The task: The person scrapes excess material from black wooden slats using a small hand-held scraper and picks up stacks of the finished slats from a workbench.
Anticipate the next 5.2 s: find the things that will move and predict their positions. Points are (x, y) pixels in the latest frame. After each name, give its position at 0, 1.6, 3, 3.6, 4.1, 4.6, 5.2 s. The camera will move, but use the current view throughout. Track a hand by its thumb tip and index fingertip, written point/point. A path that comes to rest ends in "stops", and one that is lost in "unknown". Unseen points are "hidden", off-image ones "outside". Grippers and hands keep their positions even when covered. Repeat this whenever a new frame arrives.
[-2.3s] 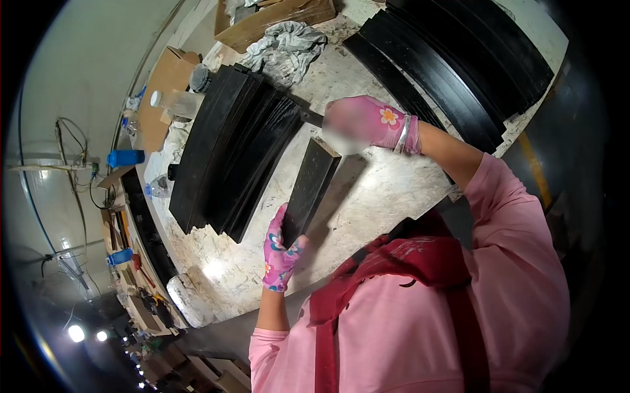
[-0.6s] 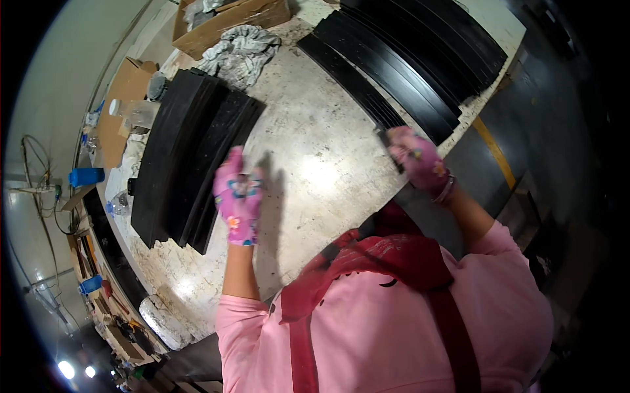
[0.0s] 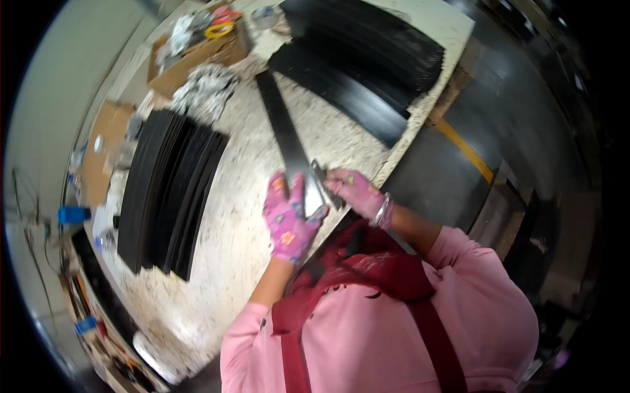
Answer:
small metal scraper blade: (325, 183) (304, 128) (275, 125) (249, 253) (242, 233) (292, 129) (220, 114)
black wooden slat: (288, 140) (278, 211) (260, 215) (258, 192) (262, 180) (260, 220) (186, 197)
left hand: (323, 208)/(299, 176) (270, 285)/(246, 275) (232, 274)/(262, 269) (231, 253)/(244, 236) (237, 255)/(264, 245) (224, 296)/(227, 282) (166, 272)/(155, 257)
right hand: (325, 182)/(325, 189) (307, 135)/(310, 133) (280, 130)/(285, 125) (259, 251)/(265, 248) (254, 226)/(258, 222) (290, 125)/(295, 127) (216, 112)/(218, 111)

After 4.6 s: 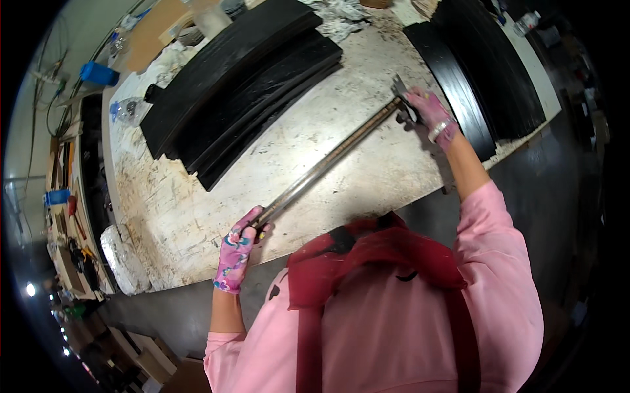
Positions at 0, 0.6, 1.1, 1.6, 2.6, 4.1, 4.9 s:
small metal scraper blade: (404, 96) (348, 41) (482, 143) (475, 151) (455, 147) hidden hidden
black wooden slat: (330, 161) (263, 98) hidden hidden hidden hidden hidden
black wooden slat: hidden hidden hidden (455, 93) (425, 99) (373, 148) (376, 144)
black wooden slat: hidden hidden hidden (440, 92) (401, 92) (349, 131) (349, 129)
left hand: (253, 225)/(258, 210) (193, 170)/(190, 148) (354, 165)/(346, 149) (456, 144)/(447, 139) (426, 140)/(400, 128) (345, 209)/(311, 175) (340, 219)/(296, 190)
right hand: (407, 92)/(406, 97) (348, 36)/(346, 38) (481, 143)/(483, 144) (479, 160)/(478, 162) (457, 151)/(454, 150) (380, 102)/(383, 107) (364, 137)/(369, 137)

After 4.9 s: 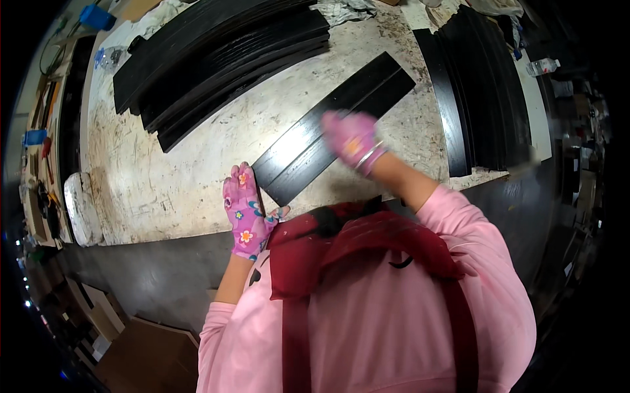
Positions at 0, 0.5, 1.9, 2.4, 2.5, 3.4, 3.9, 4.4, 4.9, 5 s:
small metal scraper blade: hidden (267, 176) (315, 155) (390, 104) (378, 108) (302, 196) (378, 114) (408, 107) (436, 100) (428, 107)
black wooden slat: (340, 138) (340, 138) (340, 138) (349, 142) (347, 142) (351, 141) (343, 151) (348, 159) (356, 151) (353, 151)
left hand: (288, 206)/(248, 167) (287, 200)/(249, 172) (284, 203)/(255, 179) (307, 218)/(286, 185) (300, 212)/(277, 184) (302, 208)/(281, 182) (292, 217)/(276, 196) (285, 227)/(269, 203) (295, 216)/(296, 195) (289, 212)/(299, 202)
right hand: (331, 127)/(337, 129) (285, 173)/(290, 171) (327, 163)/(332, 162) (392, 116)/(394, 115) (384, 119)/(388, 120) (314, 203)/(323, 200) (376, 130)/(378, 132) (406, 114)/(406, 114) (428, 108)/(430, 109) (398, 132)/(402, 131)

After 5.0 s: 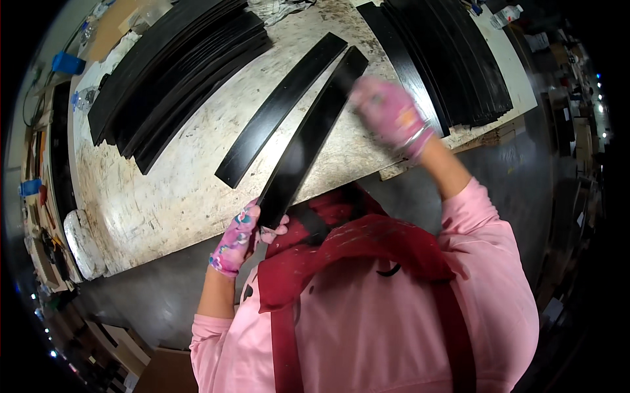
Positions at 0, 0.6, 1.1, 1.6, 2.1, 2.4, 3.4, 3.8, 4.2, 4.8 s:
small metal scraper blade: (382, 74) (322, 139) (268, 201) (285, 172) (377, 57) (374, 94) (309, 90) (285, 91) hidden hidden
black wooden slat: (312, 135) (305, 150) (312, 138) (312, 129) (301, 153) (298, 170) hidden hidden hidden hidden
black wooden slat: (275, 108) (275, 108) (275, 108) (275, 108) (275, 108) (275, 108) (284, 106) (276, 122) (274, 125) (275, 141)
left hand: (260, 208)/(273, 197) (235, 203)/(271, 202) (224, 190)/(261, 181) (241, 174)/(282, 170) (225, 217)/(251, 216) (238, 246)/(241, 220) (242, 189)/(219, 169) (238, 197)/(218, 171) (213, 188)/(243, 187) (204, 201)/(230, 199)
right hand: (353, 105)/(358, 104) (355, 92)/(359, 92) (293, 209)/(296, 204) (299, 184)/(304, 183) (374, 65)/(379, 69) (376, 86)/(375, 95) (278, 126)/(282, 127) (306, 82)/(312, 85) (318, 74)/(320, 77) (340, 75)/(344, 77)

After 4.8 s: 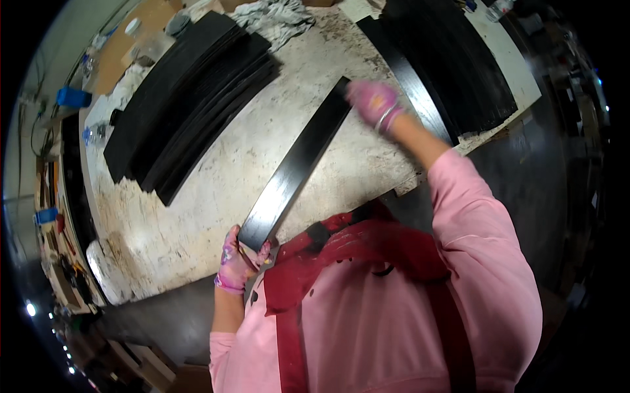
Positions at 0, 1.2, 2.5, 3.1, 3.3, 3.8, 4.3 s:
small metal scraper blade: hidden (389, 78) (445, 138) (453, 179) (460, 180) (460, 183) (402, 146)
black wooden slat: (295, 165) (304, 144) hidden hidden hidden hidden hidden
black wooden slat: hidden hidden (414, 82) (402, 83) (411, 81) (416, 69) (323, 144)
black wooden slat: hidden hidden hidden hidden (415, 84) (441, 72) (324, 123)
left hand: (231, 226)/(256, 222) (263, 210)/(249, 183) (295, 149)/(294, 136) (440, 149)/(450, 158) (450, 157)/(448, 152) (433, 112)/(448, 100) (262, 192)/(245, 179)
right hand: (352, 97)/(356, 98) (400, 63)/(393, 63) (445, 141)/(447, 143) (454, 181)/(450, 186) (460, 180)/(457, 186) (459, 184)/(456, 190) (405, 152)/(410, 158)

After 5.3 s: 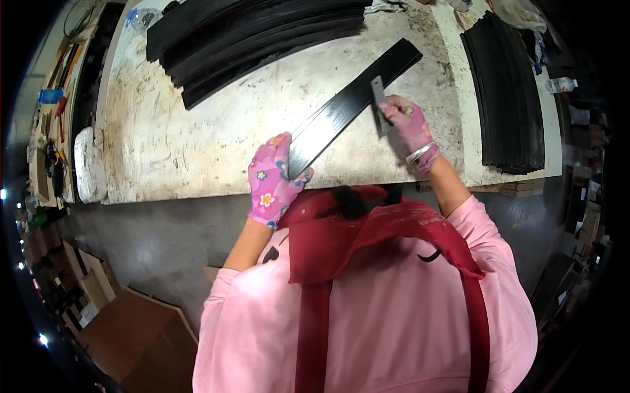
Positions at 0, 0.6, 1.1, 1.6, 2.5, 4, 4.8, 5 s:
small metal scraper blade: (380, 100) (407, 70) (423, 52) (351, 72) hidden (421, 65) (422, 74) (420, 82)
black wooden slat: (345, 110) (343, 105) (347, 106) (337, 108) (350, 114) (334, 128) (328, 120) (326, 119)
left hand: (307, 169)/(287, 134) (299, 165)/(281, 137) (296, 173)/(279, 135) (272, 145)/(294, 145) (289, 163)/(302, 157) (256, 178)/(265, 178) (244, 156)/(245, 158) (239, 154)/(240, 158)
right hand: (379, 105)/(378, 110) (378, 72)/(381, 74) (427, 55)/(428, 58) (364, 93)/(366, 93) (396, 79)/(398, 82) (421, 73)/(424, 75) (421, 73)/(426, 79) (421, 77)/(422, 85)

